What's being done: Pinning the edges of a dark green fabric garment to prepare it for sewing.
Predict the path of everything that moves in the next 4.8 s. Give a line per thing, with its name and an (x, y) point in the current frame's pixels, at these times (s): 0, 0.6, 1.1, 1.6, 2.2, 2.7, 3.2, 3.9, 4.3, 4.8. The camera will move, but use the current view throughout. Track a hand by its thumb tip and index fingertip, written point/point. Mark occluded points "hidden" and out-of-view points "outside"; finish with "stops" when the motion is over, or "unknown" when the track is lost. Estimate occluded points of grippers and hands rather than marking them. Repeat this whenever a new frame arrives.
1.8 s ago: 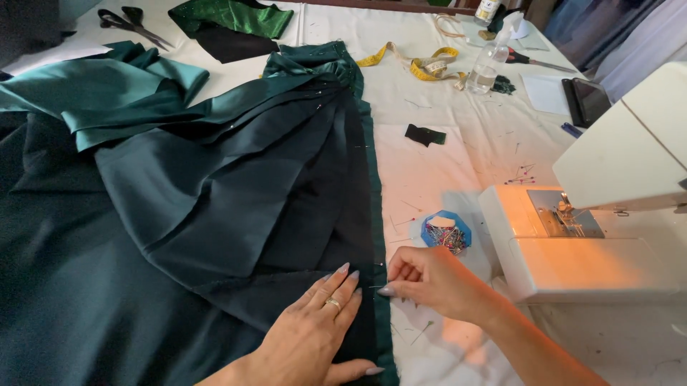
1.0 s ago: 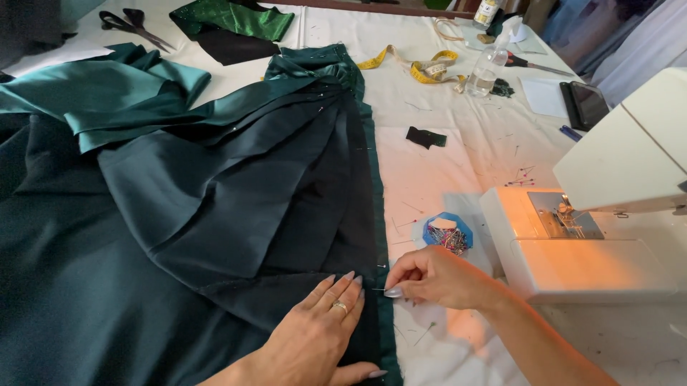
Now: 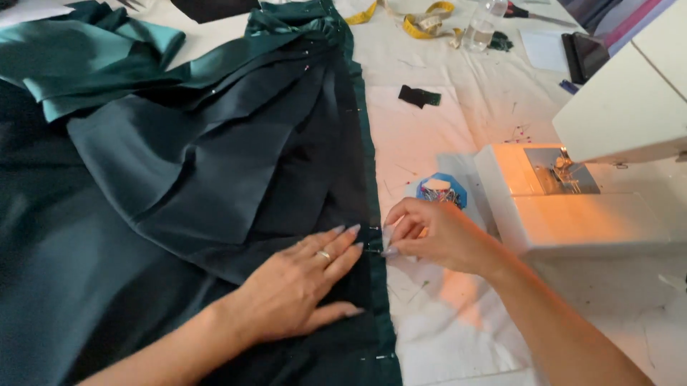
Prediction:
dark green satin garment: (193, 188) (199, 230) (198, 234) (199, 236) (202, 236) (201, 244) (206, 240) (196, 222) (188, 205) (191, 184)
green-headed sewing pin: hidden (388, 362) (423, 296) (432, 303) (432, 303) (432, 303) (432, 303) hidden hidden hidden
blue-headed sewing pin: hidden outside outside outside outside (445, 374) (430, 304) stops
white-headed sewing pin: hidden hidden outside outside outside outside outside (441, 293) hidden hidden
left hand: (358, 312)/(360, 250) outside/(386, 345) outside/(381, 332) outside/(380, 331) outside/(381, 327) outside/(378, 323) outside/(380, 321) outside/(385, 354) (259, 296)/(214, 223) (242, 208)/(229, 132)
right hand: (393, 248)/(388, 232) (394, 361)/(399, 351) (441, 296)/(438, 285) outside outside (441, 382)/(449, 379) outside (457, 294)/(458, 294) (361, 335)/(346, 251) (351, 351)/(342, 251)

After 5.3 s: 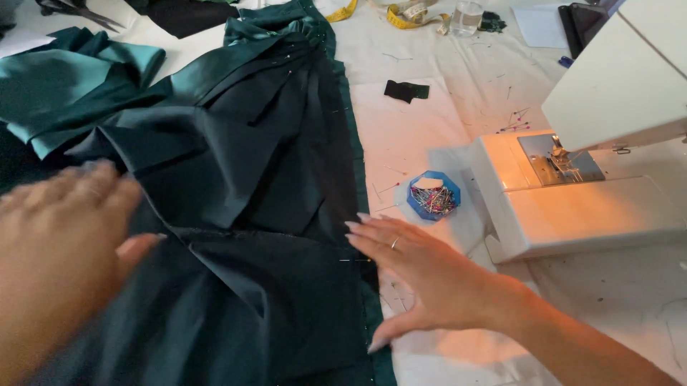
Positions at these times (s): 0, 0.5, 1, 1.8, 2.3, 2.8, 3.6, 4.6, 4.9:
green-headed sewing pin: hidden hidden hidden (399, 308) (378, 268) (359, 277) (364, 283) stops
left hand: (152, 252)/(129, 185) (355, 375)/(359, 342) (346, 328)/(349, 315) (352, 372)/(365, 328) (346, 371)/(366, 335) (350, 367)/(367, 334) (350, 367)/(363, 318) stops
right hand: (369, 339)/(346, 237) (398, 290)/(387, 294) (392, 293)/(383, 310) (402, 299)/(405, 304) (392, 266)/(386, 269) (392, 275)/(373, 270) (397, 284)/(383, 286) (379, 295)/(371, 287) (377, 284)/(380, 279)

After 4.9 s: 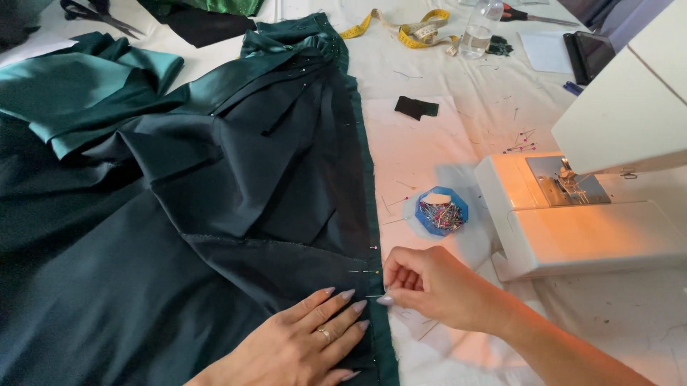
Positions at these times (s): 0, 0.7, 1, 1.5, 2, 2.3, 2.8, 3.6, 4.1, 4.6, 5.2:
pale-headed sewing pin: hidden hidden hidden hidden hidden hidden hidden (436, 316) (443, 295) (421, 310) (393, 313)
left hand: (354, 379)/(367, 329) (355, 374)/(362, 322) (355, 375)/(361, 323) (354, 375)/(361, 319) (358, 374)/(359, 321) (360, 381)/(355, 322) outside/(386, 317) (361, 383)/(370, 356) outside/(373, 362) (378, 363)/(379, 328) (383, 308)/(370, 317)
right hand: (385, 296)/(388, 291) (389, 298)/(381, 302) (383, 297)/(377, 303) (374, 298)/(370, 296) (364, 300)/(381, 288) (392, 294)/(395, 274) (394, 299)/(397, 292) (463, 308)/(464, 316) (452, 294)/(456, 300) (421, 315)/(435, 317) (404, 312)/(399, 319)

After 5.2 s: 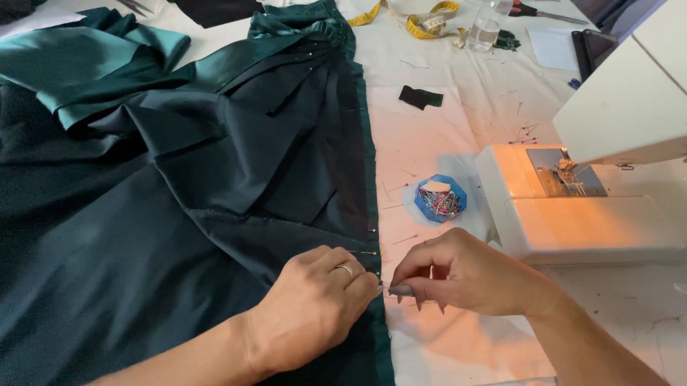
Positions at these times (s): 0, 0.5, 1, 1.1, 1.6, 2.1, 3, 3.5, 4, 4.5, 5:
pale-headed sewing pin: (386, 289) (378, 298) (378, 300) (376, 301) (377, 303) (370, 290) (373, 304) stops
left hand: (378, 283)/(364, 292) (365, 377)/(368, 322) (352, 365)/(373, 326) (348, 362)/(371, 327) (346, 359)/(369, 327) (345, 359)/(368, 328) (340, 359)/(367, 326) (341, 385)/(365, 315) outside/(362, 317) (328, 379)/(360, 317) (325, 368)/(359, 317)
right hand: (398, 290)/(393, 297) (394, 303)/(396, 310) (389, 304)/(396, 312) (388, 304)/(398, 311) (390, 307)/(399, 315) (384, 290)/(390, 298) (386, 306)/(395, 312) stops

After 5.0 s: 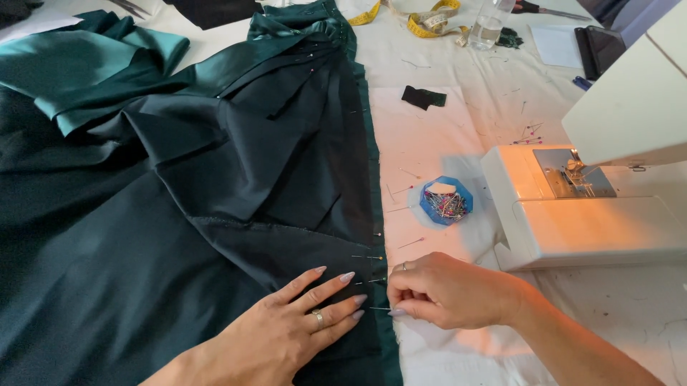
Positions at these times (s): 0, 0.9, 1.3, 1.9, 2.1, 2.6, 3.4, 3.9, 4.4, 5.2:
blue-headed sewing pin: hidden hidden hidden hidden hidden hidden hidden (432, 308) (441, 313) (428, 286)
left hand: (334, 376)/(367, 323) outside/(368, 321) outside/(367, 322) outside/(364, 322) outside/(363, 321) outside/(361, 321) outside/(361, 327) outside/(377, 318) outside/(377, 291) (370, 385)/(371, 351)
right hand: (396, 309)/(400, 314) (390, 309)/(399, 313) (387, 308)/(396, 310) (396, 308)/(401, 311) (395, 306)/(400, 311) (386, 307)/(392, 311) (401, 305)/(405, 306) (441, 312)/(443, 303) (436, 307)/(441, 316) (434, 287)/(422, 291)

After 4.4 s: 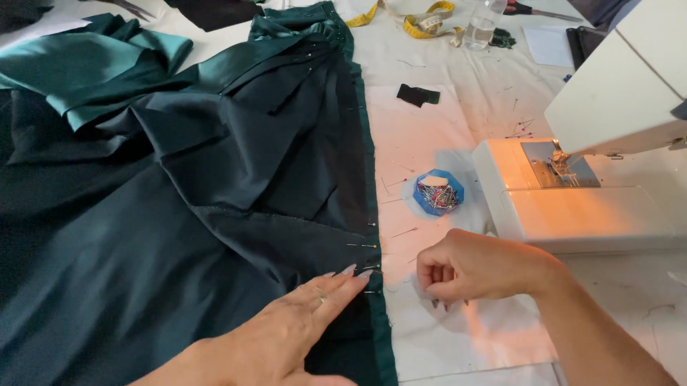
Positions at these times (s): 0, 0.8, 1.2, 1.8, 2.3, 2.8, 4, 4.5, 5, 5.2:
blue-headed sewing pin: (432, 297) (420, 273) (387, 324) (377, 338) (376, 315) (378, 312) (375, 319) stops
left hand: (354, 378)/(370, 275) (364, 366)/(366, 334) (381, 337)/(370, 318) (367, 349)/(369, 341) outside/(371, 338) outside/(378, 348) (377, 371)/(380, 351) (363, 360)/(364, 324) stops
right hand: (427, 292)/(432, 300) (426, 273)/(414, 278) (393, 326)/(395, 321) (387, 335)/(377, 333) (393, 313)/(393, 315) (387, 315)/(393, 317) (385, 324)/(398, 327) (395, 322)/(398, 327) stops

